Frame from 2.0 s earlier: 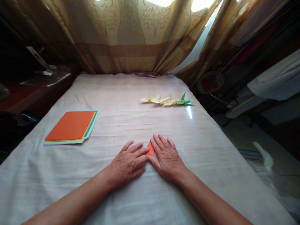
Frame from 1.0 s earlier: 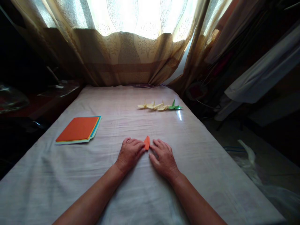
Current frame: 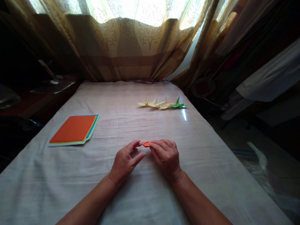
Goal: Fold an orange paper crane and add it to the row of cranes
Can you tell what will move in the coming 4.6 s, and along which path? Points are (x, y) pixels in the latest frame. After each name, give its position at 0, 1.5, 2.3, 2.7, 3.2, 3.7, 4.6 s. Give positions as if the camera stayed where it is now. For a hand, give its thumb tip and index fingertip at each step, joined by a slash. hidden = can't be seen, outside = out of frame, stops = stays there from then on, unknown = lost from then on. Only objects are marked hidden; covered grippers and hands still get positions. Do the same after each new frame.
orange paper crane: (147, 144) (147, 149) (148, 149) (146, 151) (148, 152) (148, 152) (146, 147)
left hand: (143, 152)/(140, 142) (143, 153)/(144, 145) (145, 153)/(144, 147) (144, 151)/(142, 149) (142, 155)/(147, 149) (145, 152)/(143, 154) (141, 146)/(140, 146)
right hand: (152, 147)/(149, 145) (149, 150)/(146, 144) (151, 147)/(151, 149) (148, 149)/(148, 151) (150, 148)/(149, 150) (148, 148)/(149, 150) (149, 150)/(147, 145)

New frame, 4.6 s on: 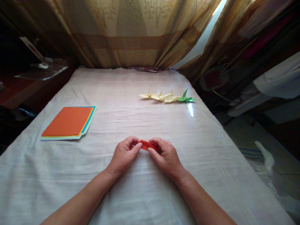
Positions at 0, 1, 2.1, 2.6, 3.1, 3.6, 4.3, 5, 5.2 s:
orange paper crane: (148, 146) (144, 153) (143, 153) (142, 152) (142, 153) (143, 152) (143, 152) (141, 152) (141, 152)
left hand: (142, 144)/(141, 144) (141, 145)/(145, 144) (138, 152)/(144, 143) (136, 160)/(142, 146) (136, 161)/(142, 149) (141, 154)/(143, 148) (139, 151)/(143, 149) (138, 148)/(141, 146) (136, 148)/(141, 146)
right hand: (151, 149)/(149, 143) (149, 151)/(143, 149) (148, 162)/(141, 151) (147, 162)/(141, 151) (147, 161)/(140, 152) (148, 158)/(142, 150) (148, 154)/(142, 147) (146, 152)/(142, 148) (145, 149)/(142, 147)

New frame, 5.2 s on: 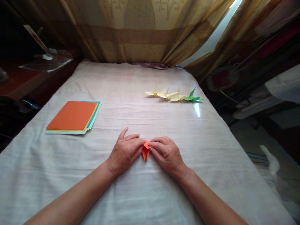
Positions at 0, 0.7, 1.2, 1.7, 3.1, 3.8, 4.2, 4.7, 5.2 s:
orange paper crane: (146, 150) (146, 147) (146, 146) (146, 145) (146, 146) (153, 143) (157, 142) (147, 148) (148, 149)
left hand: (142, 146)/(146, 144) (142, 143)/(144, 143) (143, 141)/(143, 144) (142, 141)/(142, 145) (139, 144)/(146, 141) (148, 149)/(151, 147) (146, 148)/(151, 142) (140, 149)/(146, 143) (147, 153)/(148, 148)
right hand: (151, 147)/(147, 145) (151, 143)/(148, 145) (150, 141)/(150, 145) (150, 141)/(150, 144) (157, 149)/(152, 146) (151, 151)/(159, 138) (160, 144)/(159, 140) (151, 154)/(145, 155) (153, 155)/(146, 150)

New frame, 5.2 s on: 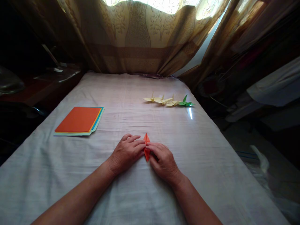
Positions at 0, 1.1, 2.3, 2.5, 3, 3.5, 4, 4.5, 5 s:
orange paper crane: (147, 148) (147, 146) (146, 146) (147, 147) (146, 147) (146, 146) (147, 147) (146, 143) (150, 142)
left hand: (146, 151)/(147, 147) (143, 145)/(145, 142) (143, 143)/(145, 137) (144, 144)/(145, 144) (143, 144)/(145, 143) (143, 144)/(145, 143) (141, 148)/(148, 142) (142, 150)/(147, 139) (148, 149)/(150, 142)
right hand: (151, 153)/(144, 149) (151, 143)/(147, 143) (150, 141)/(148, 137) (149, 142)/(148, 143) (150, 143)/(147, 145) (151, 143)/(148, 145) (156, 155)/(147, 147) (150, 149)/(146, 143) (157, 146)/(152, 144)

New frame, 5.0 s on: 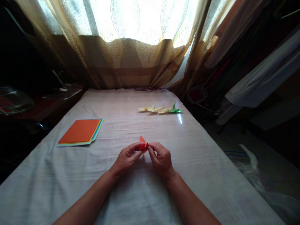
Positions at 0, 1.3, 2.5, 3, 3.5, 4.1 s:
orange paper crane: (143, 145) (142, 151) stops
left hand: (142, 151)/(144, 145) (140, 147)/(138, 150) (140, 152)/(141, 150) (142, 154)/(144, 151) (141, 154)/(146, 152) (142, 154)/(147, 153)
right hand: (149, 147)/(145, 147) (146, 150)/(145, 152) (144, 155)/(139, 153) (146, 152)/(142, 149) (146, 150)/(143, 147) (148, 151)/(143, 151)

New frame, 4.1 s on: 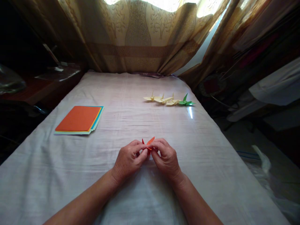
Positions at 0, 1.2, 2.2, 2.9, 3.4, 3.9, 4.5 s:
orange paper crane: (148, 146) (149, 145) (146, 146) (147, 152) stops
left hand: (146, 150)/(152, 149) (148, 150)/(151, 150) (144, 147)/(146, 150) (144, 148)/(145, 151) (144, 150)/(145, 151) (142, 151)/(141, 152) (141, 152)/(142, 153)
right hand: (153, 148)/(148, 148) (153, 151)/(146, 148) (152, 151)/(149, 150) (151, 150)/(150, 154) stops

